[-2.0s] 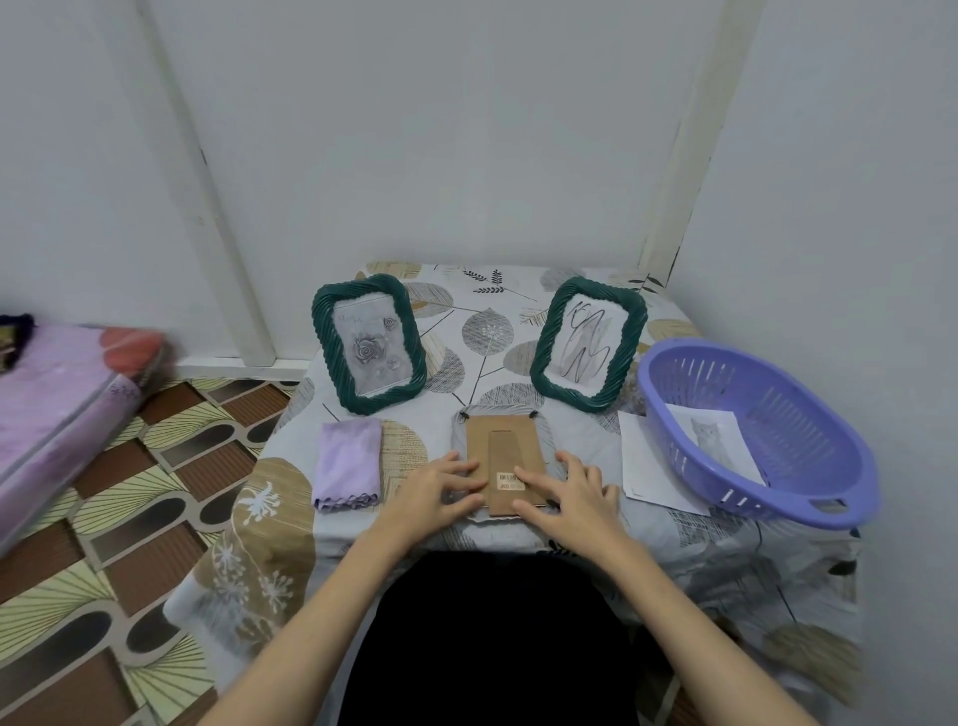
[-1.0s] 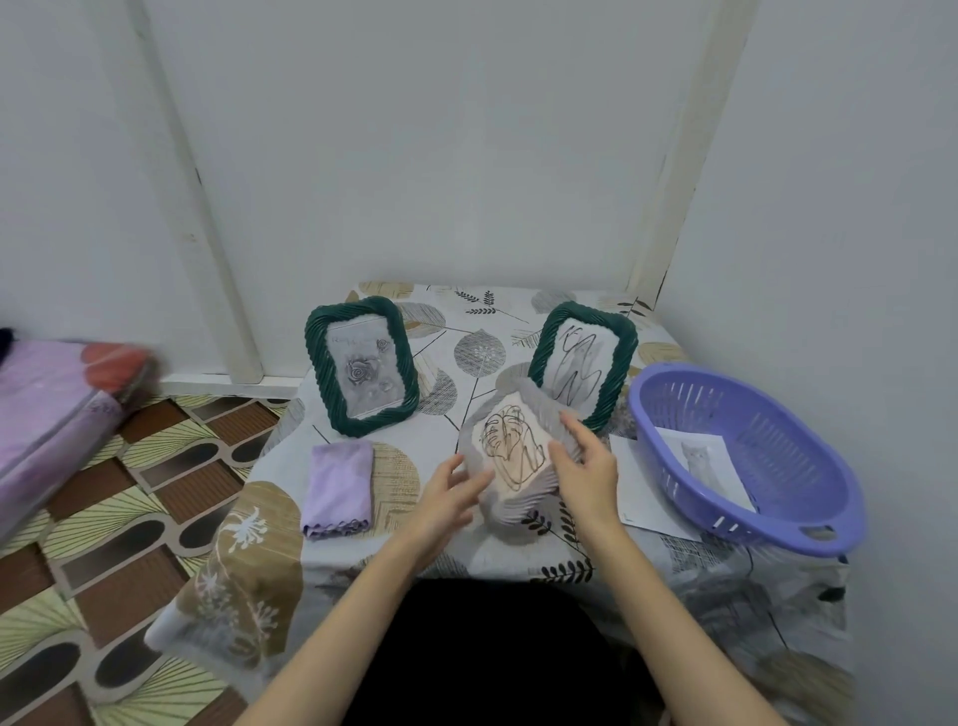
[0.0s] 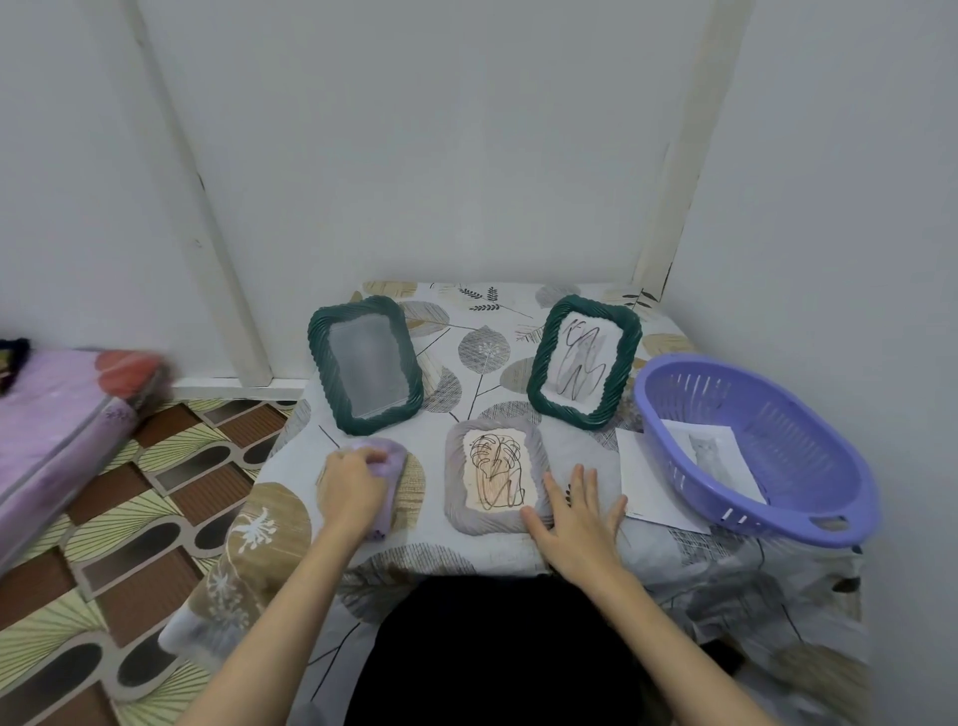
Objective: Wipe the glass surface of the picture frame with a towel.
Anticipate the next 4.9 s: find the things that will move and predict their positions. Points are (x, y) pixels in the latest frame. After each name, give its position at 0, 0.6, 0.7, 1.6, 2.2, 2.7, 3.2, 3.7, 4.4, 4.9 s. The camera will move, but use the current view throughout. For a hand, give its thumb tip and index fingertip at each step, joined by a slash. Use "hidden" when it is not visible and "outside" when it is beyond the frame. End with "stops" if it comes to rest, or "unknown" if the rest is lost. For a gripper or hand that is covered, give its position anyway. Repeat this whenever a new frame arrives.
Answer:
lilac towel: (374, 481) (519, 427) (502, 468) (511, 453) (501, 446) (499, 459) (504, 480) (494, 470) (520, 472) (543, 482)
left hand: (374, 470)/(386, 451) (446, 444)/(456, 430) (457, 452)/(454, 435) (480, 530)/(451, 434) (481, 528)/(450, 433) (482, 526)/(450, 434) (483, 528)/(452, 434) stops
right hand: (525, 503)/(548, 465) (528, 439)/(521, 419) (512, 481)/(515, 477) (518, 487)/(508, 456) (487, 446)/(478, 431) (485, 486)/(473, 463) (504, 498)/(485, 485) (471, 482)/(471, 481) (507, 480)/(506, 484) (538, 497)/(524, 497)

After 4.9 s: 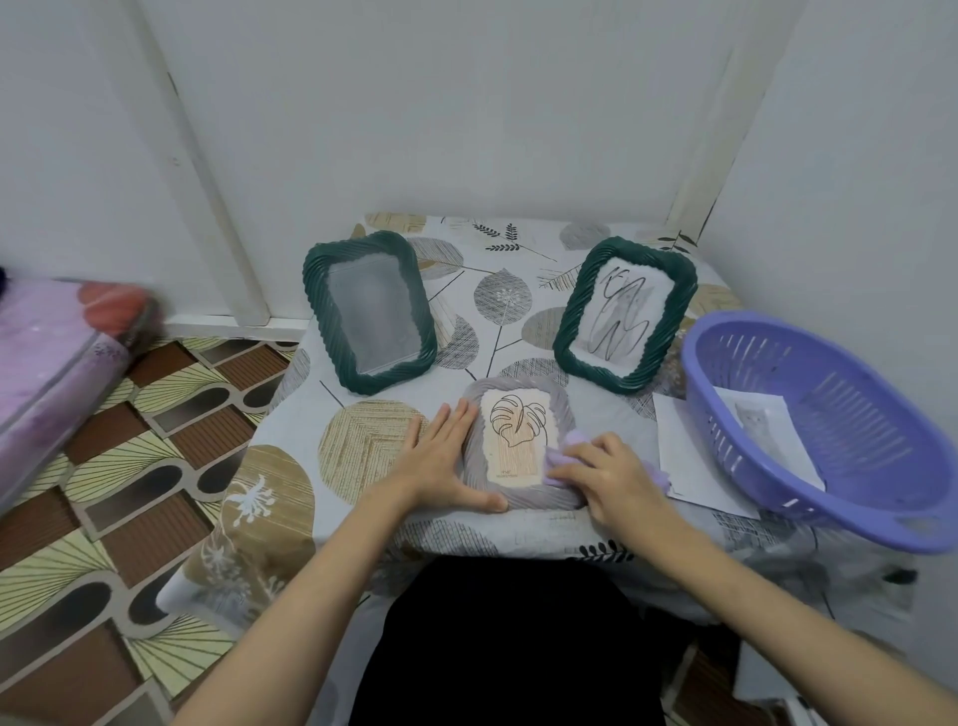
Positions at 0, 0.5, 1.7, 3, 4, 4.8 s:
gray picture frame with leaf drawing: (516, 439) (517, 439) (518, 436) (532, 436) (527, 438) (538, 402)
lilac towel: (578, 460) (548, 430) (496, 469) (519, 456) (383, 447) (383, 447)
left hand: (509, 508)/(476, 400) (508, 509)/(476, 400) (503, 505)/(471, 399) (527, 448)/(494, 379) (513, 448)/(489, 412) (497, 408)/(489, 323)
right hand: (568, 473)/(551, 471) (530, 427)/(525, 424) (498, 471)/(495, 450) (520, 455)/(520, 412) (575, 462)/(572, 409) (567, 396)/(618, 302)

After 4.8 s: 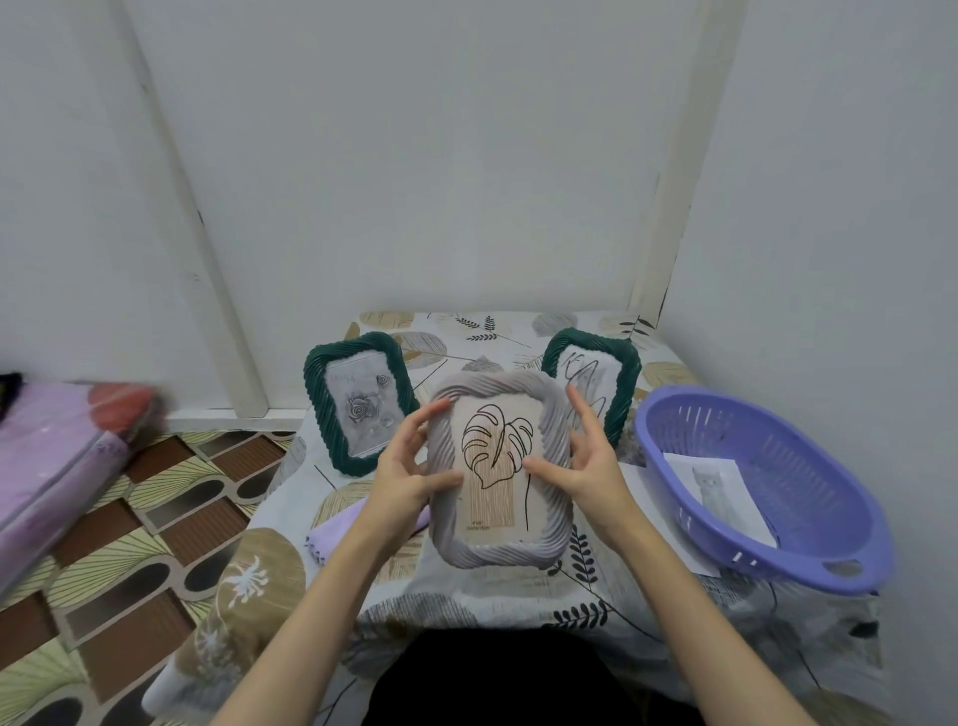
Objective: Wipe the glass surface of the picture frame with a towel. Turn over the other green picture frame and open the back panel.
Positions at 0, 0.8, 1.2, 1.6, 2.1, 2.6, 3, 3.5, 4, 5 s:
gray picture frame with leaf drawing: (498, 470) (471, 384) stops
green picture frame with scribbled glass: (591, 382) (591, 382) (591, 382) (591, 382) (580, 392) (578, 422) (522, 449) (517, 470) (511, 507) (497, 535)
brown cardboard back panel: hidden hidden hidden hidden hidden hidden hidden (511, 470) (511, 507) (497, 534)
left hand: (467, 478)/(456, 405) (446, 399)/(435, 335) (445, 398)/(443, 333) (439, 402)/(436, 334) (549, 393)/(552, 357) (556, 422)/(547, 392) (504, 448)/(503, 426) (469, 412)/(464, 392) (481, 428)/(472, 383) (450, 440)/(467, 456)
right hand: (525, 465)/(562, 383) (500, 385)/(503, 328) (498, 381)/(509, 324) (513, 394)/(529, 331) (618, 379)/(619, 332) (633, 396)/(626, 340) (544, 392)/(558, 352) (563, 425)/(550, 388) (545, 434)/(533, 400) (519, 450)/(514, 439)

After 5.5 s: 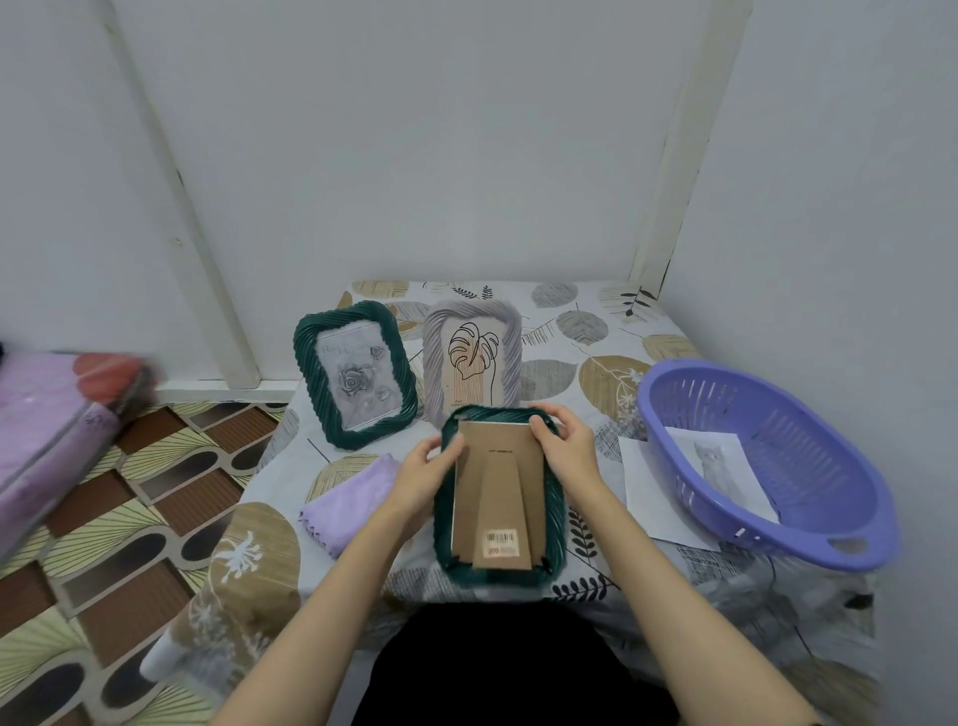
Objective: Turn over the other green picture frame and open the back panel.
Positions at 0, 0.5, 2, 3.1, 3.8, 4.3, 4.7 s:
green picture frame with scribbled glass: (498, 495) (474, 449) (490, 488) (487, 490) (488, 490) (491, 497) (497, 498)
brown cardboard back panel: (498, 494) (474, 448) (490, 488) (487, 490) (486, 488) (490, 476) (468, 472)
left hand: (466, 441)/(462, 442) (440, 456)/(438, 436) (482, 510)/(463, 478) (461, 555)/(454, 545) (492, 537)/(472, 494) (504, 521)/(479, 485) (447, 492)/(441, 457)
right hand: (531, 419)/(525, 406) (522, 491)/(514, 482) (523, 533)/(537, 511) (523, 557)/(523, 538) (495, 516)/(503, 496) (499, 509)/(508, 482) (511, 484)/(510, 467)

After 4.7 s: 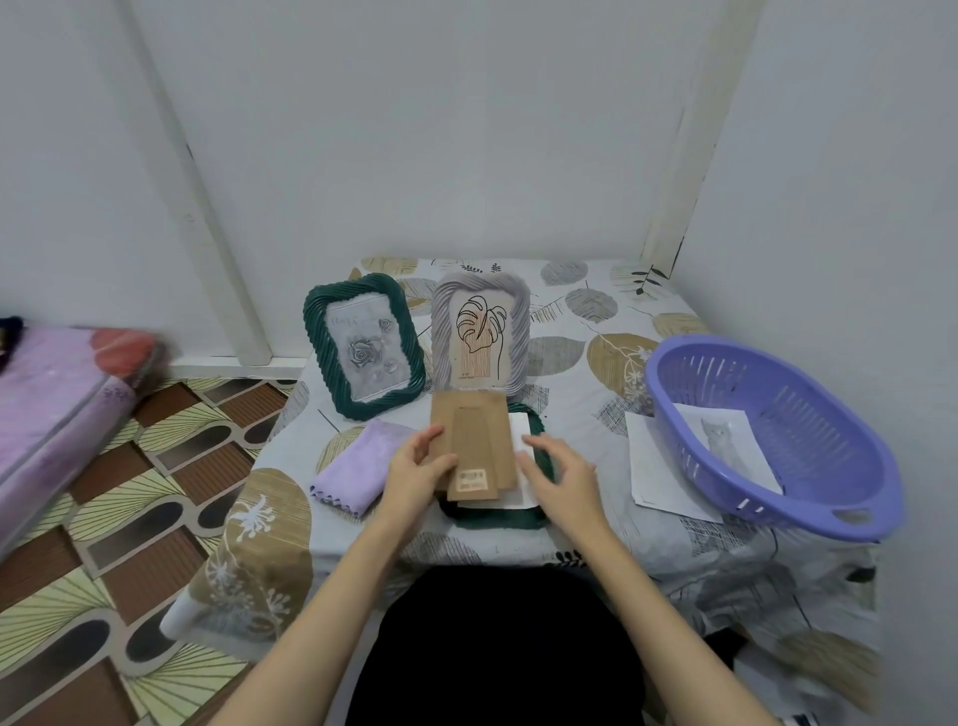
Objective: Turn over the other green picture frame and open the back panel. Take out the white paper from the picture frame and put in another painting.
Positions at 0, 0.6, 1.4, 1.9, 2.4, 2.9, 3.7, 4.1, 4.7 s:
green picture frame with scribbled glass: (503, 467) (555, 468) (533, 470) (523, 473) stops
brown cardboard back panel: (474, 443) (463, 456) (435, 472) (425, 466) stops
blank white paper: (518, 464) (555, 465) (534, 469) (524, 473) (537, 445) (583, 426) (668, 461) (663, 470) (663, 470)
left hand: (453, 461)/(448, 427) (446, 466)/(433, 433) (444, 498)/(439, 440) (520, 485)/(488, 443) (515, 464)/(481, 413) (580, 438)/(534, 387) (657, 474)/(637, 418) (628, 421)/(623, 405) (707, 438)/(676, 383)
right hand: (516, 453)/(516, 437) (609, 463)/(599, 437) (545, 477)/(572, 447) (535, 483)/(563, 469) (574, 451)/(573, 458) (662, 432)/(661, 401) (692, 425)/(680, 384) (672, 442)/(657, 403) (737, 482)/(772, 450)

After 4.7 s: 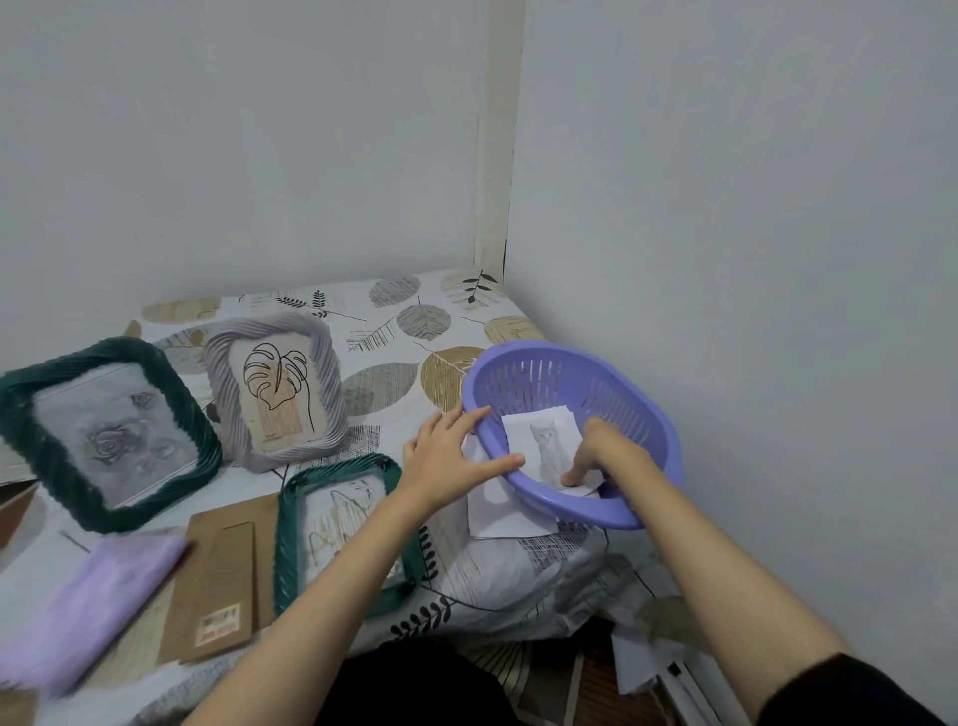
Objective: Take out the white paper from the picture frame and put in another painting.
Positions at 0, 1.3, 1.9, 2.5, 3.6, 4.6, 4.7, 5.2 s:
cat picture print: (549, 449) (305, 501) (341, 514) (350, 529) (349, 522) (354, 533) stops
left hand: (522, 456)/(491, 401) (297, 518)/(289, 445) (299, 550)/(305, 504) (312, 572)/(316, 523) (318, 589)/(319, 526) (322, 593)/(320, 535) (321, 594)/(321, 534) (322, 601)/(316, 518)
right hand: (565, 484)/(593, 442) (318, 529)/(309, 506) (378, 540)/(365, 514) (389, 555)/(374, 524) (408, 539)/(379, 515) (385, 559)/(380, 526) (383, 564)/(379, 527) (385, 575)/(380, 533)

